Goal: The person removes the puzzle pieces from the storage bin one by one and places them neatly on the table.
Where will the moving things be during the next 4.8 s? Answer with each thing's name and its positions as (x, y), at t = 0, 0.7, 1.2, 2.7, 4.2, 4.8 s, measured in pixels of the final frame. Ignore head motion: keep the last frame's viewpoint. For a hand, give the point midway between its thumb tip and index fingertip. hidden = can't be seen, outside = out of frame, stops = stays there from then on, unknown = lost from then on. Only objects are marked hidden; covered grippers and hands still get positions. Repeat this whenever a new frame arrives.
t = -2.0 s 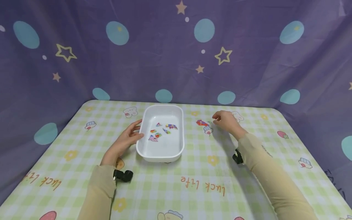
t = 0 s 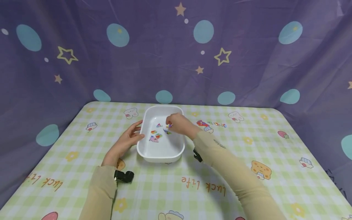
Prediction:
small blue-green puzzle piece: (167, 131) (165, 131) (164, 132) (181, 121) (223, 124) (229, 125)
right hand: (164, 127) (163, 133) (163, 134) (177, 122) (220, 123) (225, 124)

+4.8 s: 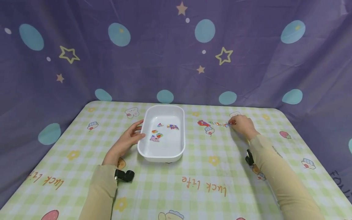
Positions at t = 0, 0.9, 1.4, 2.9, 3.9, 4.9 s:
right hand: (226, 124) (223, 122) (204, 119) (163, 126) (166, 128) (165, 131)

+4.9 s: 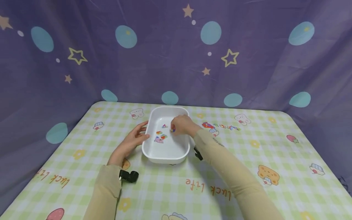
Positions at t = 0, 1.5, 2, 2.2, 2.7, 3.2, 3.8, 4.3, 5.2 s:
dark purple puzzle piece: (172, 130) (195, 117) (206, 123) (208, 126) (212, 130) (212, 130) hidden hidden (213, 131)
right hand: (169, 132) (188, 118) (199, 124) (200, 127) (205, 132) (205, 133) (195, 124) (182, 121) (164, 132)

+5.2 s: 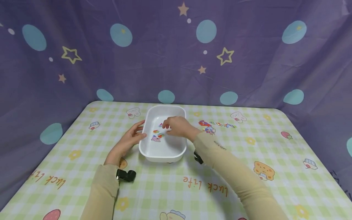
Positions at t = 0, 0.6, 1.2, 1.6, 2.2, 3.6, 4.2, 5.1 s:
rainbow-striped puzzle piece: (161, 135) (161, 135) (161, 136) (162, 135) (164, 133) (198, 123) (211, 126) (218, 131)
right hand: (161, 131) (156, 136) (157, 139) (158, 139) (159, 136) (191, 124) (206, 127) (213, 131)

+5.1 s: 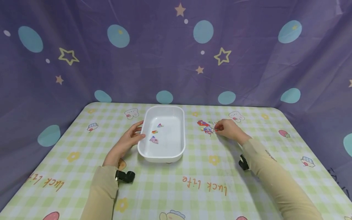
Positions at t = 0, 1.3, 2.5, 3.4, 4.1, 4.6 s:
right hand: (211, 131) (190, 116) (153, 134) (151, 140) (153, 141) (157, 138)

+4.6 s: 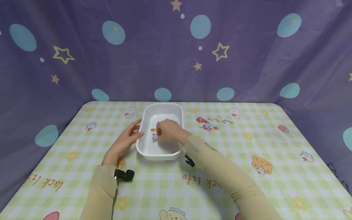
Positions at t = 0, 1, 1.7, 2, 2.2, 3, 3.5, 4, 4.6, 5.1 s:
pink-lilac puzzle piece: (155, 137) (177, 121) (200, 119) (208, 121) (215, 122) (226, 127) stops
right hand: (155, 136) (175, 122) (197, 120) (207, 121) (213, 123) (223, 128) (222, 126) (206, 119) (185, 116) (166, 119)

